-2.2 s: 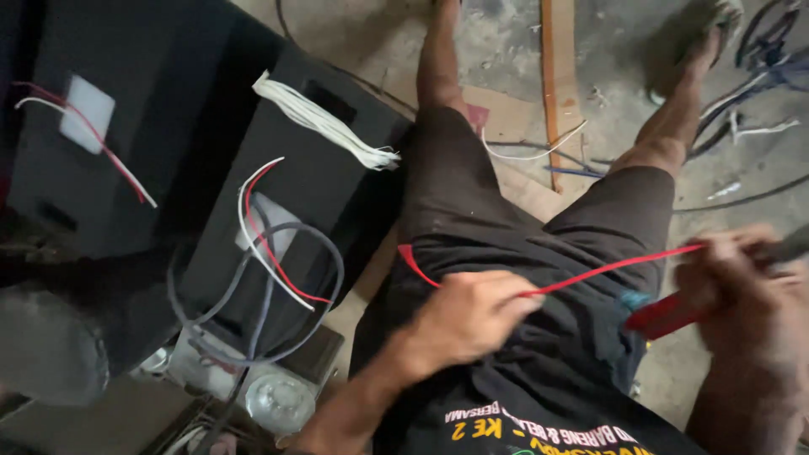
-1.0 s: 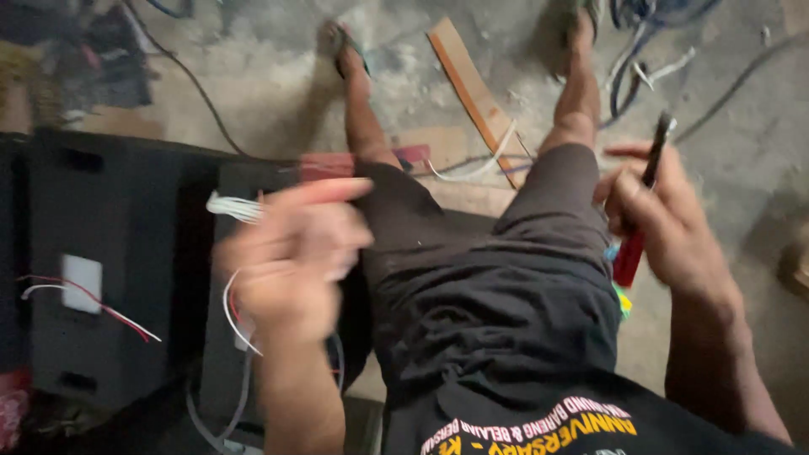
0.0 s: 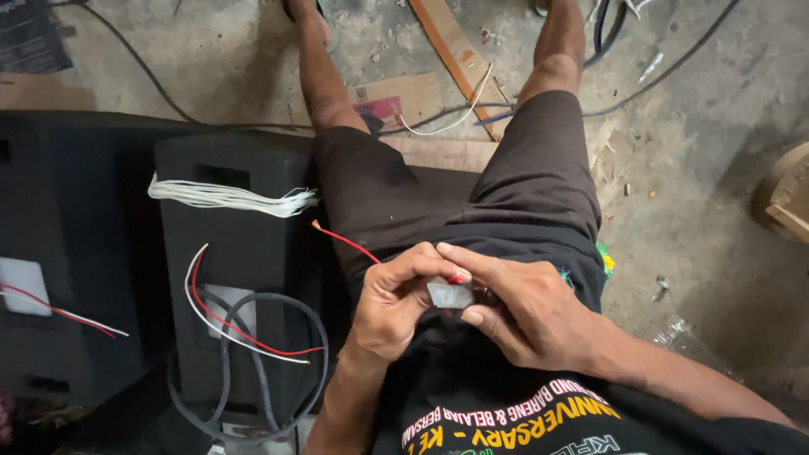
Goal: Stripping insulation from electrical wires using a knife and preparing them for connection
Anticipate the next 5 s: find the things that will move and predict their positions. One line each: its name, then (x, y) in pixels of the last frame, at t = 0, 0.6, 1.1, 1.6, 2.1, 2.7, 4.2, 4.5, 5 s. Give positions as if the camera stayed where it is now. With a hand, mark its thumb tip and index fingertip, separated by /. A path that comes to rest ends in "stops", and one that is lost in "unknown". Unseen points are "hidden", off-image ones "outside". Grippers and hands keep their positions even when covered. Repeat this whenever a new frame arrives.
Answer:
red insulated wire: (377, 260) (381, 257) (363, 272) (358, 297) (352, 292) (354, 289) (364, 270) stops
left hand: (448, 291)/(460, 282) (450, 301)/(467, 290) (455, 288)/(466, 281) (446, 284)/(456, 271) (438, 304)/(460, 290) (448, 302)/(454, 301) (438, 309)/(440, 309) (436, 307)/(437, 301) (439, 305)/(446, 296)
right hand: (471, 317)/(451, 251) (464, 317)/(451, 249) (477, 296)/(454, 244) (474, 293)/(455, 261) (468, 304)/(455, 273) (467, 302)/(439, 266) (472, 316)/(438, 275) (469, 313)/(436, 271) (471, 311)/(439, 266)

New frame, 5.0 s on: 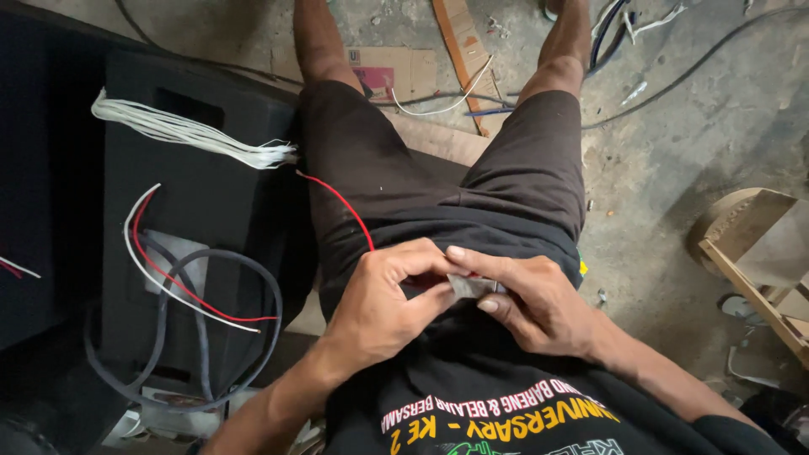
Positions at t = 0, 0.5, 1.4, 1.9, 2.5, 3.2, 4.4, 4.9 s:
red insulated wire: (370, 245) (371, 243) (324, 310) (307, 323) (329, 317) (341, 307) (320, 336) (316, 347)
red-handled utility knife: (497, 287) (496, 285) (495, 283) (488, 285) (520, 245) (504, 259) (494, 268) (500, 327)
left hand: (455, 293)/(464, 285) (458, 286)/(473, 287) (458, 289)/(462, 278) (455, 286)/(454, 273) (460, 276)/(458, 262) (448, 273)/(449, 270) (445, 294)/(445, 303) (465, 332)/(457, 345)
right hand: (483, 304)/(458, 253) (486, 298)/(456, 241) (485, 294)/(450, 242) (478, 297)/(448, 242) (477, 262)/(478, 248) (470, 251)/(471, 258) (468, 299)/(483, 290) (488, 346)/(497, 353)

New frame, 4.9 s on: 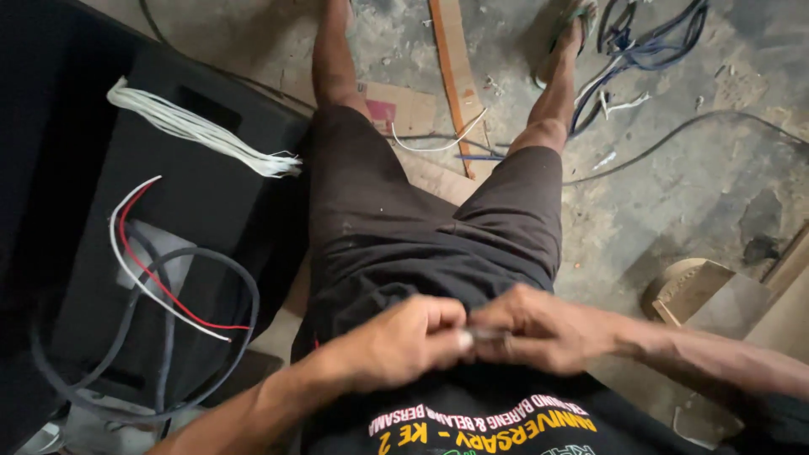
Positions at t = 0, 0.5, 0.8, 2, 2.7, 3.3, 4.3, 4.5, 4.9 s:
red insulated wire: (319, 343) (432, 354) (379, 373) (527, 197) (466, 216) (445, 232) (389, 277) (391, 276) (424, 231)
red-handled utility knife: (499, 337) (670, 270) (677, 254) (691, 187) (673, 181) (695, 217) (681, 243) (671, 238) (645, 232)
left hand: (462, 343)/(454, 356) (428, 354)/(429, 366) (432, 308)/(442, 322) (428, 272)/(433, 290) (379, 265)/(373, 267) (607, 225)/(611, 200) (573, 256)/(571, 284) (569, 260)/(561, 275) (548, 242)/(531, 245)
right hand: (487, 355)/(495, 362) (636, 271)/(620, 267) (648, 247)/(649, 233) (701, 135)/(696, 117) (636, 160)/(640, 163) (634, 199)/(635, 198) (597, 247)/(598, 243) (592, 247)/(600, 245) (582, 234)/(590, 234)

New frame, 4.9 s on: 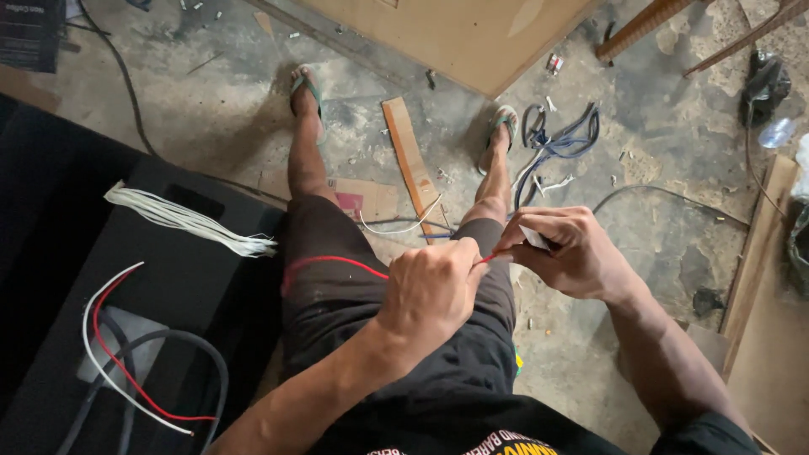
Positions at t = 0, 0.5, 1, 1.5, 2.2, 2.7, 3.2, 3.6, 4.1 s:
red insulated wire: (377, 273) (381, 264) (377, 232) (356, 291) (369, 267) (475, 230) (340, 309) (289, 375) (460, 243)
red-handled utility knife: (546, 244) (550, 237) (541, 231) (538, 227) (529, 227) (531, 219) (545, 214) (519, 225) (515, 235)
left hand: (480, 268)/(468, 273) (477, 256)/(476, 262) (480, 231)/(468, 237) (468, 233)/(466, 237) (467, 231)/(458, 235) (470, 236)/(468, 234) (462, 225)/(447, 231) (455, 243)/(444, 242) (456, 248)/(449, 255)
right hand: (503, 254)/(508, 253) (502, 247)/(510, 246) (499, 239)/(507, 239) (489, 233)/(495, 230) (483, 231)/(490, 229) (484, 226)/(490, 224) (502, 199)/(505, 201) (453, 241)/(451, 214) (468, 245)/(474, 238)

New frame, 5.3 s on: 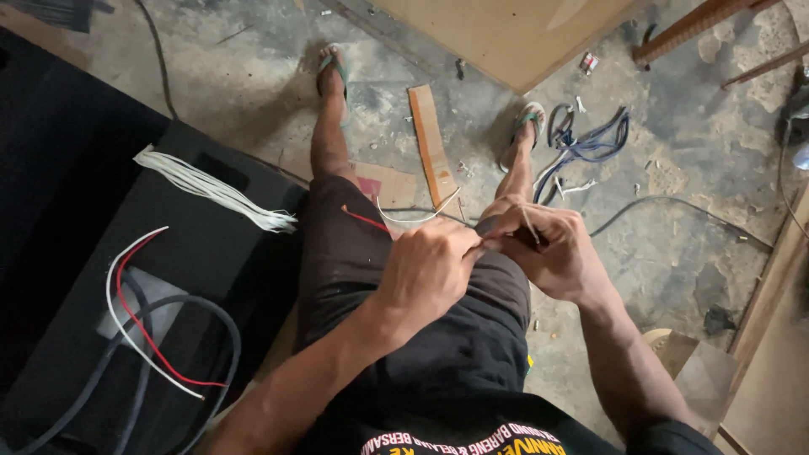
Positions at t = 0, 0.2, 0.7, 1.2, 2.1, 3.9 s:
red insulated wire: (382, 227) (381, 219) (366, 250) (369, 247) (404, 223) (454, 249)
red-handled utility knife: (536, 238) (536, 235) (560, 232) (555, 231) (504, 247) (592, 222)
left hand: (479, 253)/(470, 254) (478, 237)/(472, 242) (481, 221)/(459, 221) (486, 241)/(482, 243) (334, 189)/(325, 197) (365, 289)/(362, 277)
right hand: (484, 245)/(488, 239) (488, 240)/(494, 233) (512, 231)/(512, 210) (495, 236)/(500, 233) (526, 199)/(492, 175) (588, 173)/(584, 157)

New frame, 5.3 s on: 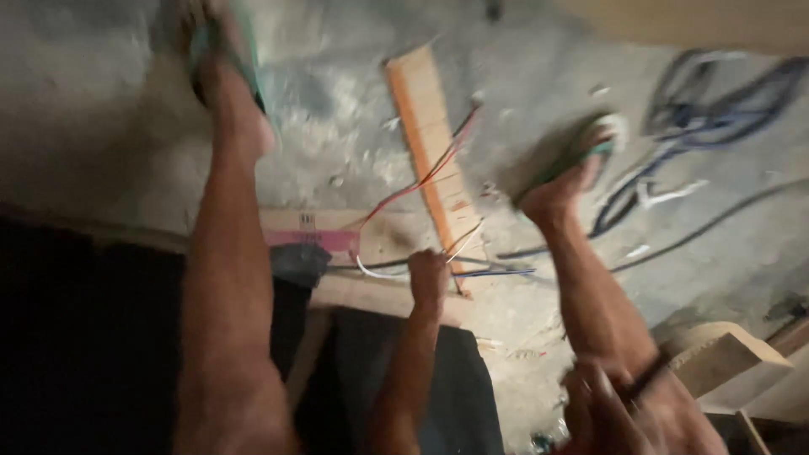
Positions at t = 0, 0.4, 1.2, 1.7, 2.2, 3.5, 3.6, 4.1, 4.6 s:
red-handled utility knife: (619, 402) (557, 331) (528, 236) (542, 276) (526, 275) outside outside outside outside
white insulated wire: (427, 268) (424, 229) (49, 409) (141, 357) stops
left hand: (197, 34)/(188, 21) (231, 27)/(249, 25) (65, 415)/(66, 406) (127, 376)/(112, 378) outside outside outside outside outside
right hand: (588, 158)/(571, 138) (569, 106)/(548, 98) (515, 194)/(513, 201) (538, 227)/(535, 233) (515, 226)/(504, 229) outside outside outside outside

